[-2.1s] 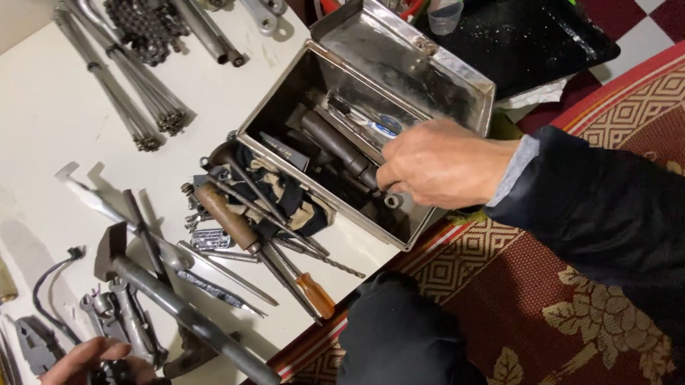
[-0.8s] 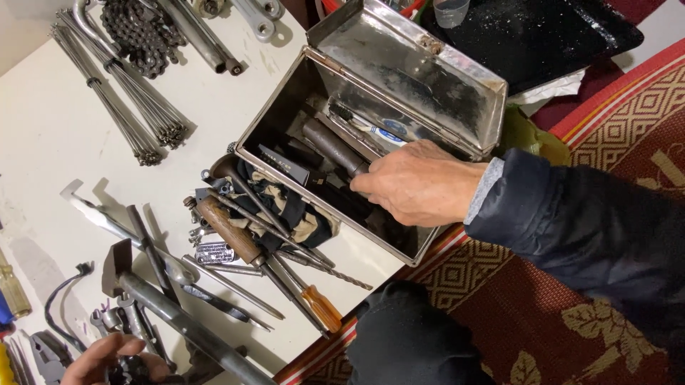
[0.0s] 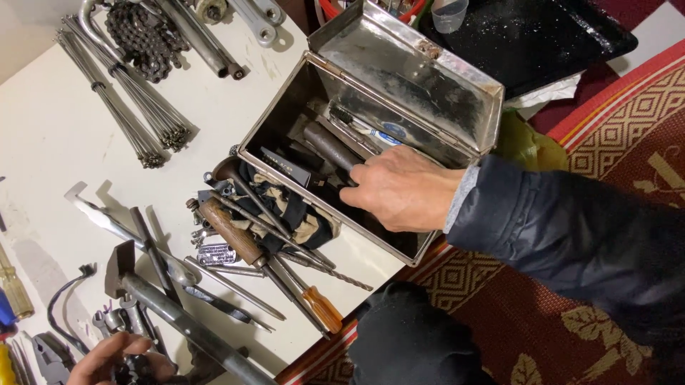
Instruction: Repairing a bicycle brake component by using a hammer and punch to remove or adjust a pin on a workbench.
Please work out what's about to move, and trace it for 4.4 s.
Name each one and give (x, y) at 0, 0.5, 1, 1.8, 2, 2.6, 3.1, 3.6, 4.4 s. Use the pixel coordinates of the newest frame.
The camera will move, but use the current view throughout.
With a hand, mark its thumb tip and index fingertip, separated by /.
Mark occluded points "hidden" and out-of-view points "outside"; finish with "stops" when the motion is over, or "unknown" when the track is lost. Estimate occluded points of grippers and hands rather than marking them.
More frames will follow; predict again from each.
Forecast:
black brake component: (133, 369) (139, 368) (153, 364) (172, 371) (178, 369) (179, 379) (177, 379) (178, 368) (174, 356)
dark steel punch: hidden hidden hidden hidden hidden (365, 182) (358, 139) (268, 272) (203, 343)
left hand: (113, 366)/(121, 334) (112, 373)/(129, 330) (130, 371)/(138, 326) (164, 376)/(163, 325) (171, 373)/(169, 320) (178, 373)/(175, 320) (184, 378)/(176, 318) outside/(179, 301) (200, 370)/(185, 309)
right hand: (377, 199)/(370, 200) (379, 194)/(362, 187) (378, 178)/(364, 173) (380, 199)/(368, 192) (372, 197)/(372, 191) (367, 188)/(356, 173) (387, 141)/(370, 130) (311, 271)/(276, 247) (238, 350)/(198, 324)

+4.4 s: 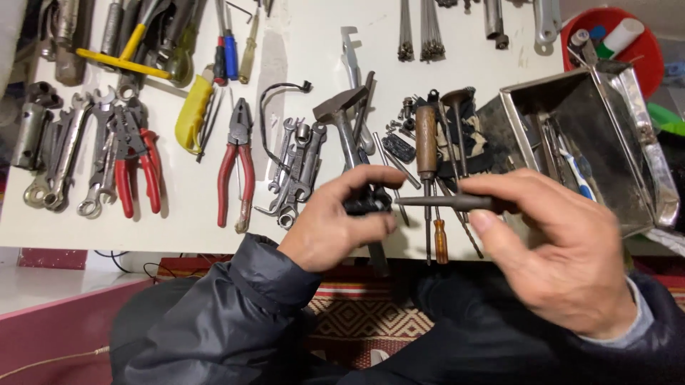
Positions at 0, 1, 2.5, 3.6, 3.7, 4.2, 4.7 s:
black brake component: (368, 202) (337, 183) (349, 190) (350, 193) (366, 201) (379, 212) (381, 216)
dark steel punch: (449, 201) (411, 226) (406, 225) (465, 192) (454, 205) (460, 207) (442, 211)
left hand: (384, 224)/(399, 178) (304, 147)/(317, 147) (313, 149)/(328, 145) (380, 216)/(368, 149) (392, 228)/(386, 166) (408, 239)/(409, 197) (417, 238)/(414, 211)
right hand: (476, 223)/(465, 186) (437, 261)/(444, 223) (413, 241)/(399, 221) (473, 219)/(480, 185) (467, 227)/(475, 190) (463, 220)/(477, 191) (441, 222)/(450, 196)

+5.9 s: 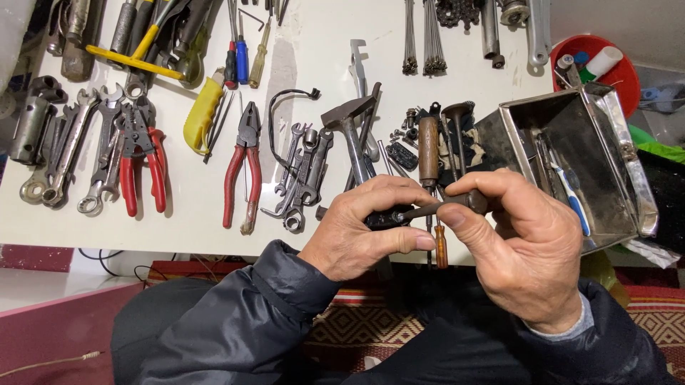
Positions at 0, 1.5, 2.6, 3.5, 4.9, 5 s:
black brake component: (387, 217) (381, 218) (382, 220) (360, 200) (334, 195) (344, 189)
dark steel punch: (446, 206) (436, 193) (438, 190) (374, 156) (360, 158) (371, 137)
hammer with dark metal handle: (360, 168) (360, 168) (360, 168) (372, 185) (476, 196) outside
left hand: (427, 247)/(429, 207) (406, 210)/(419, 203) (404, 208)/(417, 203) (364, 165)/(381, 165) (345, 169)/(362, 165) (347, 172)/(370, 167)
right hand: (440, 215)/(453, 194) (426, 206)/(430, 181) (426, 203)/(428, 183) (351, 204)/(374, 182) (541, 249)/(538, 174) (644, 272)/outside

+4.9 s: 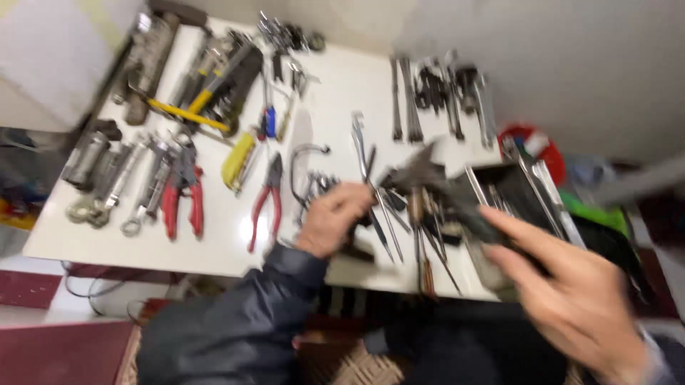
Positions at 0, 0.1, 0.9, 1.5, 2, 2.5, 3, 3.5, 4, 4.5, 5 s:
black brake component: (362, 214) (371, 208) (383, 233) (387, 224) (386, 222) (385, 220) (386, 222) (386, 225) (386, 227) (382, 228) (377, 231)
dark steel punch: (382, 187) (392, 171) (431, 217) (442, 213) (443, 210) (444, 209) (437, 210) (424, 215) (416, 217) (411, 221) (401, 217)
hammer with dark metal handle: (466, 212) (580, 171) (489, 180) (501, 172) (503, 167) (503, 165) (493, 170) (472, 178) (454, 187) (436, 192) (462, 229)
left hand: (373, 194)/(382, 193) (375, 195)/(389, 194) (404, 262)/(406, 196) (408, 246)/(403, 193) (405, 245)/(402, 196) (405, 243)/(395, 204) (406, 242)/(400, 202) (410, 242)/(403, 206) (413, 243)/(408, 213) (404, 234)/(410, 223) (403, 229)/(409, 218)
right hand: (511, 250)/(503, 197) (568, 243)/(578, 177) (451, 211)/(449, 197) (460, 213)/(458, 198) (459, 210)/(457, 196) (461, 207)/(456, 194) (447, 214)/(450, 199) (429, 224)/(436, 204) (418, 230)/(423, 213) (424, 230)/(433, 197) (490, 278)/(483, 231)

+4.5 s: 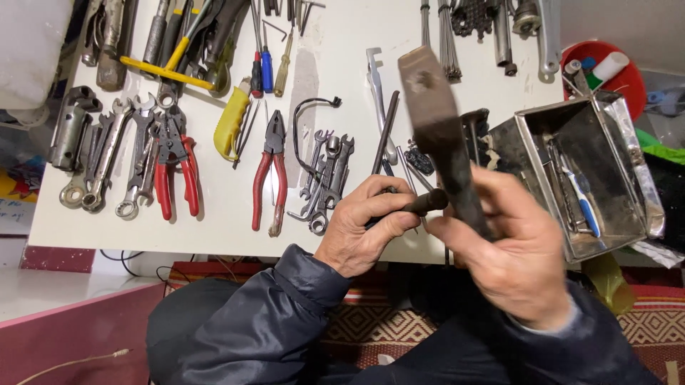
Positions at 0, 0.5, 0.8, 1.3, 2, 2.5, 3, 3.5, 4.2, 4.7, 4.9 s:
black brake component: (385, 214) (379, 218) (377, 217) (373, 220) (377, 199) (374, 202) (390, 220) (402, 223) (398, 203) stops
dark steel punch: (422, 204) (409, 200) (407, 200) (414, 200) (380, 138) (367, 135) (396, 163) (438, 179) (470, 183) (461, 189) (457, 193)
hammer with dark metal handle: (456, 176) (489, 221) (489, 221) (606, 188) (538, 192) (455, 209) (478, 184) (478, 143) (526, 142) (520, 142) (517, 145)
left hand: (412, 222)/(420, 207) (411, 216)/(420, 201) (412, 219)/(421, 194) (402, 218)/(413, 203) (384, 166)/(401, 162) (368, 154)/(388, 155) (400, 186)/(417, 190) (413, 220)/(425, 198) (424, 231)/(408, 186) stops
right hand: (437, 227)/(452, 181) (521, 283)/(518, 223) (518, 285)/(514, 225) (624, 281)/(611, 227) (543, 250)/(526, 207) (462, 217)/(454, 198) (458, 224)/(447, 208) (443, 181)/(441, 175) (487, 180)/(478, 165) (475, 193)/(469, 173) (468, 202)/(464, 179)

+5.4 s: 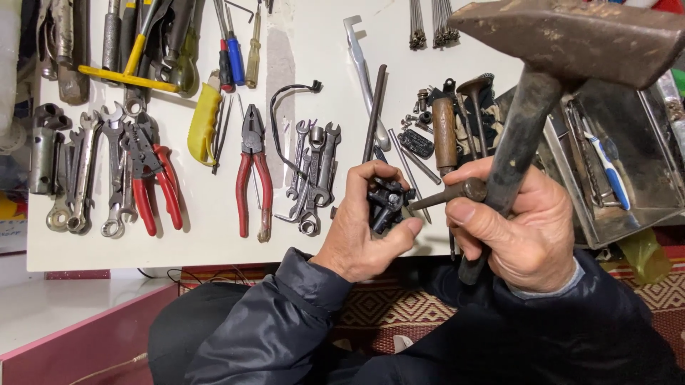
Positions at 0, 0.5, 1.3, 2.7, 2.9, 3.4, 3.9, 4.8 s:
black brake component: (387, 203) (389, 204) (390, 209) (389, 216) (388, 218) (390, 221) (388, 218) (398, 232)
dark steel punch: (446, 196) (437, 194) (431, 194) (429, 204) (430, 207) (431, 210) (433, 207) (430, 204)
hammer with dark metal handle: (518, 139) (502, 143) (490, 143) (479, 153) (479, 155) (482, 156) (475, 156) (472, 152)
left hand: (412, 225)/(392, 171) (418, 218)/(396, 174) (416, 215)/(411, 185) (420, 239)/(414, 208) (421, 239)/(415, 211) (423, 241)/(420, 216) (420, 228)/(425, 211) (397, 202)/(422, 218)
right hand: (459, 211)/(456, 180) (446, 212)/(446, 176) (442, 212)/(441, 179) (447, 221)/(436, 190) (449, 224)/(435, 193) (451, 225)/(437, 194) (448, 225)/(434, 194) (448, 219)/(431, 189)

